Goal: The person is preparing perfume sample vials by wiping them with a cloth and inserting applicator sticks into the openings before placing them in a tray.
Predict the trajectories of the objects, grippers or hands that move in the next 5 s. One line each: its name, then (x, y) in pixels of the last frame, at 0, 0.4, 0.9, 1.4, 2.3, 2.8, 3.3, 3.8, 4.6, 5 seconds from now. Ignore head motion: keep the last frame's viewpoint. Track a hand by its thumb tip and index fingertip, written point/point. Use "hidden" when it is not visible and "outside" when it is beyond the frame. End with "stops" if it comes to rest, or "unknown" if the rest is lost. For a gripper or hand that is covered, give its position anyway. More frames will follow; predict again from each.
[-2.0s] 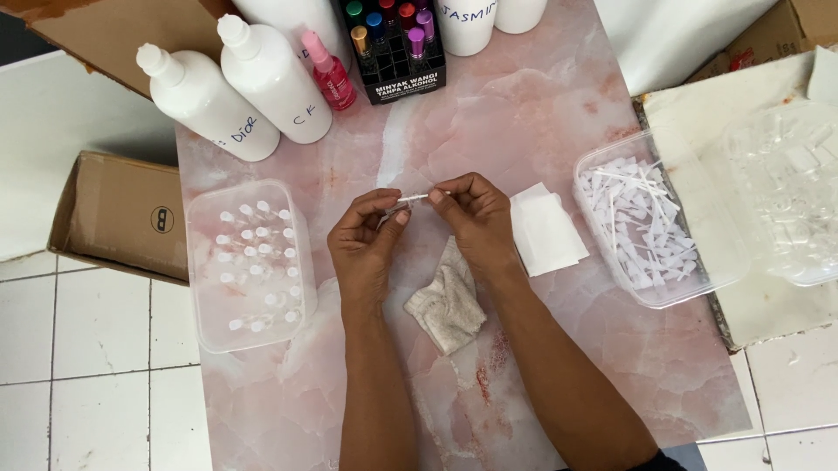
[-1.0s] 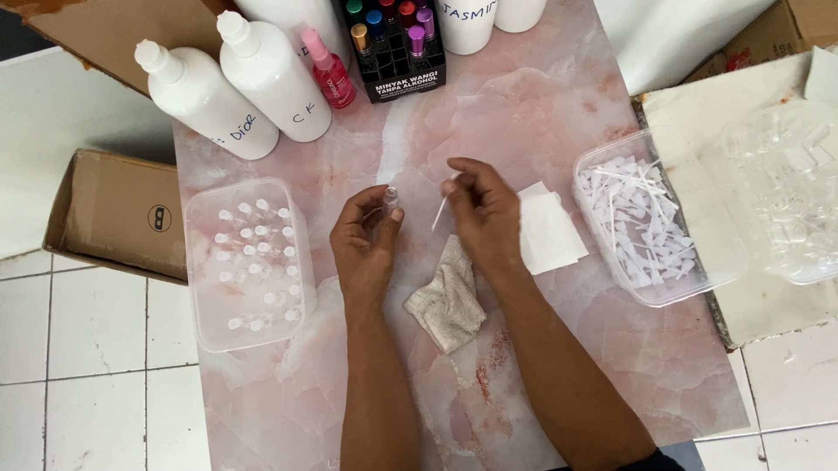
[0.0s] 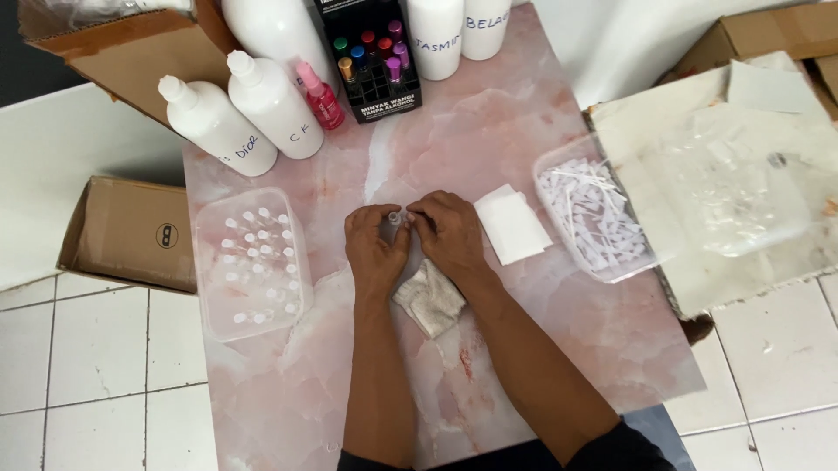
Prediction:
small clear sample vial: (394, 218) (403, 247) (407, 250) (411, 253) (411, 253) (411, 253) (411, 253) (413, 253) (409, 255) (406, 254)
white applicator stick cap: hidden hidden hidden hidden (615, 209) (516, 218) (424, 225) (414, 240) (405, 253) (400, 252)
left hand: (405, 224)/(399, 211) (414, 252)/(407, 240) (423, 255)/(423, 231) (596, 219)/(605, 201) (599, 212)/(621, 184) (558, 214)/(577, 189) (394, 233)/(397, 214) (427, 267)/(408, 241) (418, 256)/(410, 246) (417, 254)/(406, 243)
right hand: (412, 212)/(407, 212) (421, 241)/(414, 244) (473, 264)/(467, 259) (606, 232)/(605, 212) (611, 212)/(615, 205) (567, 208)/(579, 194) (430, 219)/(427, 207) (414, 238)/(410, 230) (405, 248)/(398, 247) (407, 247)/(398, 245)

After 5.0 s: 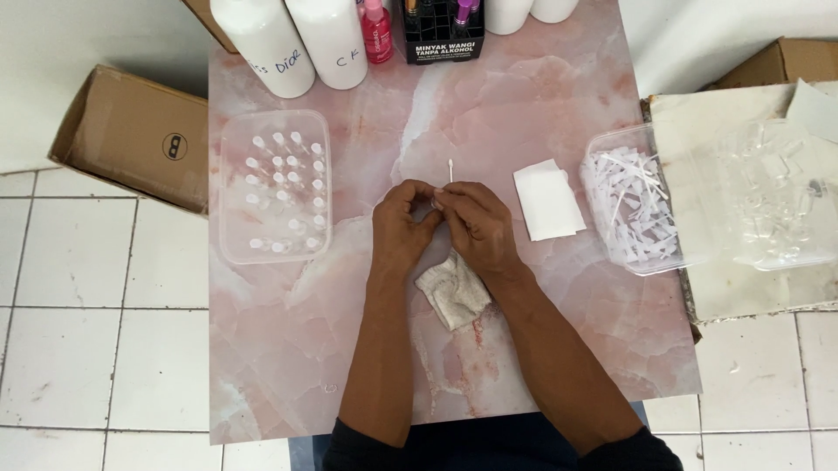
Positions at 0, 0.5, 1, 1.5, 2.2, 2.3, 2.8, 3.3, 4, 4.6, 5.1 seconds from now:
small clear sample vial: (433, 207) (436, 206) (433, 208) (403, 208) (341, 208) (328, 206) (277, 200) hidden hidden hidden hidden
white applicator stick cap: (435, 200) hidden hidden hidden (336, 203) (322, 201) (266, 190) hidden hidden hidden hidden
left hand: (444, 209)/(436, 196) (444, 208)/(438, 199) (442, 212)/(438, 196) (442, 210)/(440, 187) (333, 212)/(324, 187) (260, 206)/(260, 191) (245, 223)/(247, 213) (262, 219)/(262, 208) (247, 214)/(241, 211) (464, 257)/(462, 250) (469, 263)/(470, 250)
right hand: (442, 197)/(435, 193) (442, 199)/(433, 197) (437, 197)/(430, 199) (440, 201)/(430, 197) (345, 206)/(344, 198) (315, 202)/(309, 198) (280, 198)/(268, 201) (305, 203)/(301, 212) (329, 211)/(327, 210) (451, 259)/(457, 265) (469, 254)/(462, 259)

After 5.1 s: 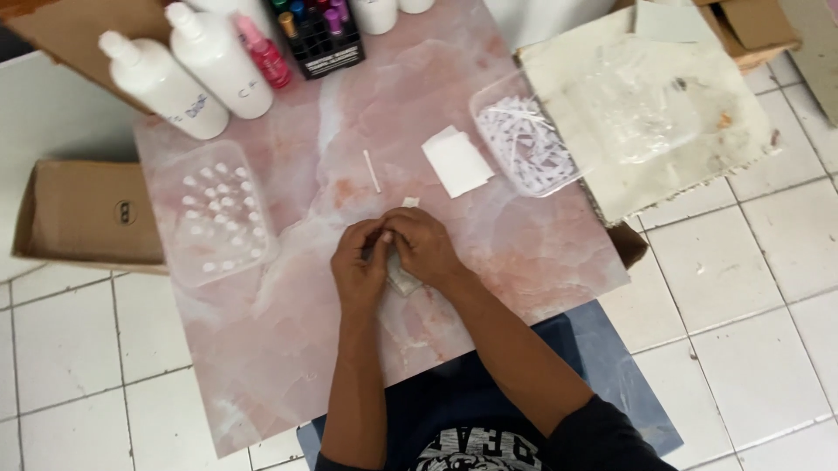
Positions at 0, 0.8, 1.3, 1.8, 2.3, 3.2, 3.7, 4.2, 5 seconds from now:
white cotton swab: (372, 170) (372, 170) (372, 170) (372, 170) (372, 170) (377, 136) (361, 130) stops
small clear sample vial: hidden hidden hidden hidden hidden (333, 176) (341, 168) (348, 168) (347, 163)
left hand: (387, 232)/(383, 221) (485, 187)/(484, 185) (644, 140)/(639, 136) (650, 148)/(658, 125) (534, 152)/(534, 122) (341, 180)/(331, 166) (348, 173)/(338, 157) (358, 174)/(349, 155) (358, 168)/(345, 153)
right hand: (388, 226)/(383, 232) (492, 199)/(486, 196) (664, 139)/(673, 130) (657, 131)/(658, 124) (535, 124)/(535, 123) (380, 167)/(376, 167) (354, 180)/(345, 169) (353, 174)/(347, 160) (348, 165)/(341, 157)

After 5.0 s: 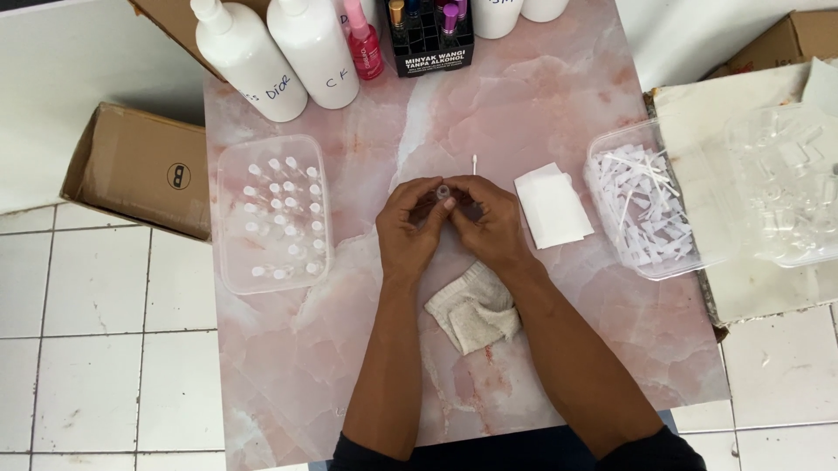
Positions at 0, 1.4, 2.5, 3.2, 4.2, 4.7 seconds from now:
off-white wiping cloth: (473, 309) (474, 306) (471, 212) (453, 212) (462, 199) (451, 201)
left hand: (452, 199)/(442, 178) (449, 193)/(442, 178) (454, 197)/(448, 181) (436, 198)/(432, 193) (449, 204)/(451, 177) (450, 196)/(438, 176)
right hand: (444, 196)/(439, 185) (489, 304)/(484, 272) (508, 178)/(457, 197) (466, 214)/(457, 194) (453, 194)/(452, 189) (446, 193)/(446, 199)

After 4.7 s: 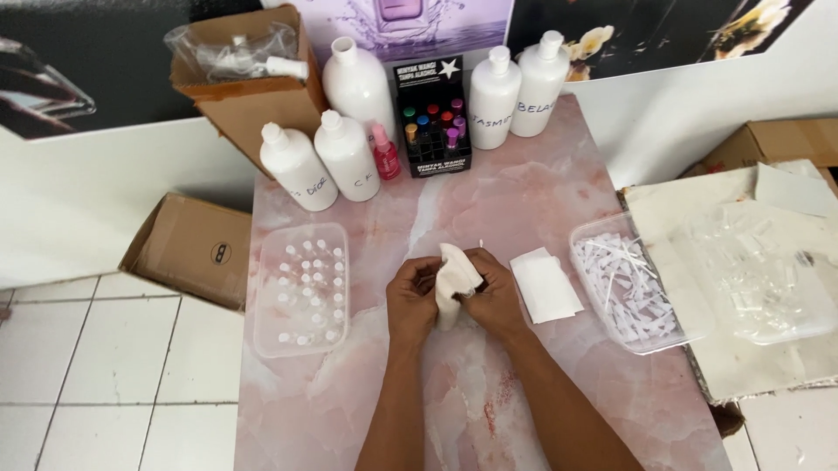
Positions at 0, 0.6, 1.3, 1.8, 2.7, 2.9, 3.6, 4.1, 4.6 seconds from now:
off-white wiping cloth: (454, 280) (458, 276) (459, 300) (461, 283) stops
right hand: (448, 272)/(448, 278) (453, 289)/(449, 279) (460, 283)/(459, 273) (454, 277)/(452, 270) (475, 284)/(464, 264) (475, 283)/(465, 263) (467, 281)/(460, 264) (462, 279)/(458, 264) (456, 277)/(454, 264)

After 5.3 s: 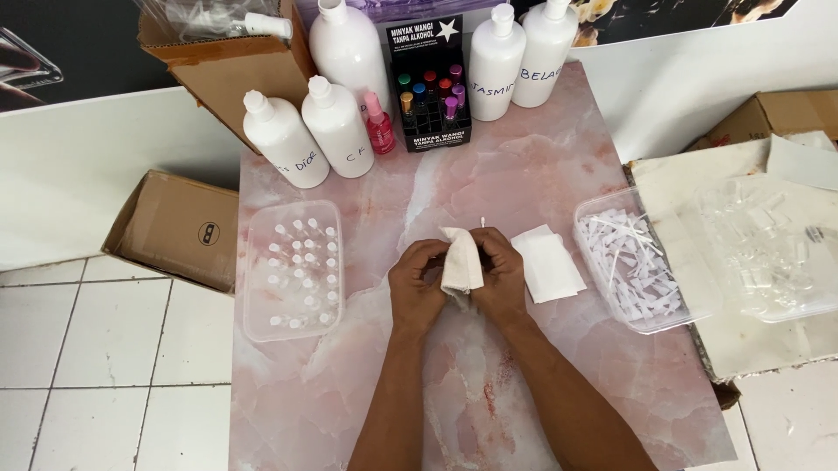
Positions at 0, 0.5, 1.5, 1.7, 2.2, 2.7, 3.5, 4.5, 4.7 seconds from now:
small clear sample vial: (438, 244) (437, 243) (430, 256) (429, 258) (431, 251) (433, 244) hidden (443, 245) hidden
left hand: (455, 262)/(455, 247) (439, 254)/(434, 228) (431, 247)/(437, 245) (424, 244)/(433, 246) (420, 239)/(431, 245) (436, 251)/(438, 237) (435, 244)/(434, 249) (444, 253)/(446, 230) (449, 258)/(447, 234)
right hand: (454, 251)/(456, 247) (452, 247)/(455, 234) (445, 262)/(449, 247) (440, 263)/(445, 263) (451, 250)/(456, 248) (454, 244)/(452, 259) (439, 256)/(432, 259) (460, 247)/(456, 243) (446, 257)/(450, 244)

